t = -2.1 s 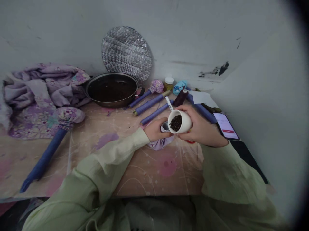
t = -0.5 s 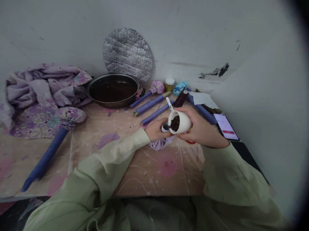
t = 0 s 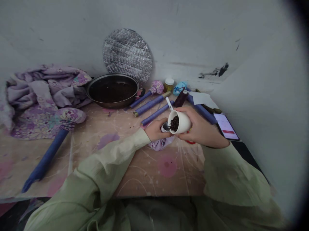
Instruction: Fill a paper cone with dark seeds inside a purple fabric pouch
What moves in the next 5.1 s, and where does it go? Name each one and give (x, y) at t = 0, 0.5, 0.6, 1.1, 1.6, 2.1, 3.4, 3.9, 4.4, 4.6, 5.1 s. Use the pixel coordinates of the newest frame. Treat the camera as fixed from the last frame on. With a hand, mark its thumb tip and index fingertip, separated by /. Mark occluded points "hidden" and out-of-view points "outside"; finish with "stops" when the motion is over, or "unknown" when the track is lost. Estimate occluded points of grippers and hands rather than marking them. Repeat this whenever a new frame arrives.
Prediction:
small white bowl: (180, 123) (179, 122) (180, 123) (179, 122) (179, 122) (178, 122) (176, 121) (175, 121) (173, 121) (173, 120) (176, 119)
right hand: (178, 133)/(174, 112) (177, 133)/(174, 112) (177, 133)/(174, 112) (177, 133)/(174, 113) (178, 133)/(172, 112) (177, 132)/(171, 111) (177, 131)/(167, 111) (177, 131)/(169, 111) (175, 130)/(165, 113) (175, 130)/(165, 113) (176, 130)/(170, 108)

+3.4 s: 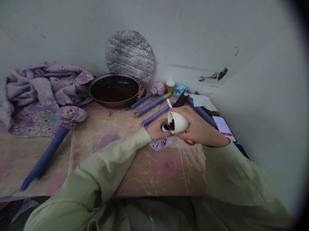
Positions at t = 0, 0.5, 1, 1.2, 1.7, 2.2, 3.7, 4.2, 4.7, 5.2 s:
right hand: (178, 132)/(169, 112) (179, 132)/(171, 112) (177, 131)/(168, 114) (177, 131)/(168, 114) (178, 131)/(173, 110) (178, 131)/(182, 109) (177, 132)/(180, 109) (175, 130)/(170, 110) (173, 130)/(166, 111) (174, 131)/(163, 113)

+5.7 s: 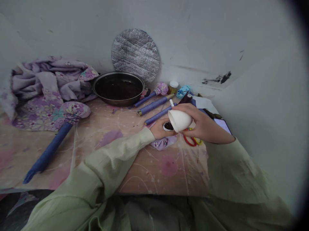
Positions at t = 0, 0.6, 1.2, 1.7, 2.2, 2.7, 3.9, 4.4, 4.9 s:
small white bowl: (180, 121) (179, 121) (192, 117) (205, 121) (180, 115) (114, 85) (127, 91) (126, 92) (122, 89)
left hand: (177, 134)/(178, 123) (177, 134)/(178, 124) (178, 136)/(173, 128) (175, 110)/(177, 103) (173, 114)/(171, 107) (116, 87)/(112, 78) (127, 93)/(129, 90) (127, 89)/(127, 90) (120, 84)/(120, 86)
right hand: (178, 130)/(170, 110) (178, 130)/(170, 111) (184, 129)/(196, 108) (196, 135)/(209, 111) (186, 138)/(205, 103) (202, 124)/(205, 119) (197, 126)/(195, 124) stops

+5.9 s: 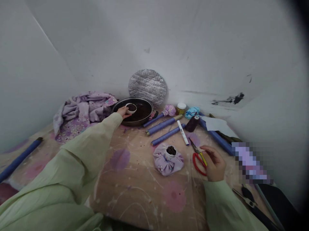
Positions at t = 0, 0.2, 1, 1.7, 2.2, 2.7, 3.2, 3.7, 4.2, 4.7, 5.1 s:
small white bowl: hidden hidden (143, 118) (148, 125) (134, 120) (125, 119) (162, 134) (207, 138) (211, 144) stops
white paper cone: (170, 153) (170, 153) (170, 153) (170, 153) (170, 153) (170, 153) (170, 153) (170, 153) (170, 151) (171, 150) (173, 146)
right hand: (203, 152)/(201, 149) (202, 152)/(201, 149) (176, 137)/(175, 137) (154, 129)/(153, 130) (150, 125)/(150, 127) (150, 122)/(144, 118) (157, 147)/(162, 127) (201, 142)/(209, 133) (207, 146)/(215, 143) unknown

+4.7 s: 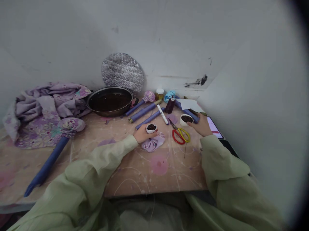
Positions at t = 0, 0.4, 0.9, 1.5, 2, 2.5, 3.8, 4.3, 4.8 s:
white paper cone: (152, 129) (152, 125) (151, 123) (150, 121) (150, 121) (151, 122) stops
left hand: (161, 135)/(157, 132) (165, 130)/(157, 127) (163, 129)/(157, 125) (163, 127)/(157, 123) (162, 128)/(158, 122) (163, 127)/(158, 123) (162, 126)/(157, 122) (163, 128)/(158, 122) (162, 126)/(160, 122)

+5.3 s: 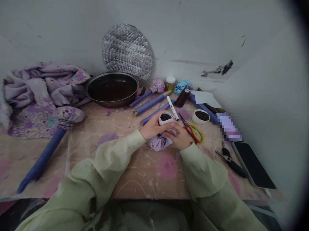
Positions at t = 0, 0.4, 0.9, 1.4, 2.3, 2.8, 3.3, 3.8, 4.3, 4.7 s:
left hand: (178, 126)/(173, 119) (178, 125)/(172, 119) (177, 124)/(171, 115) (176, 124)/(173, 116) (177, 125)/(172, 115) (175, 124)/(172, 114) (175, 124)/(171, 115) (175, 124)/(171, 116) (174, 123)/(170, 115) (173, 120)/(168, 113)
right hand: (162, 132)/(163, 127) (163, 131)/(163, 127) (161, 133)/(163, 130) (163, 132)/(161, 129) (162, 132)/(161, 130) (155, 140)/(155, 137) (155, 139)/(156, 141) (156, 139)/(156, 142) (160, 137)/(159, 138) (165, 131)/(164, 133)

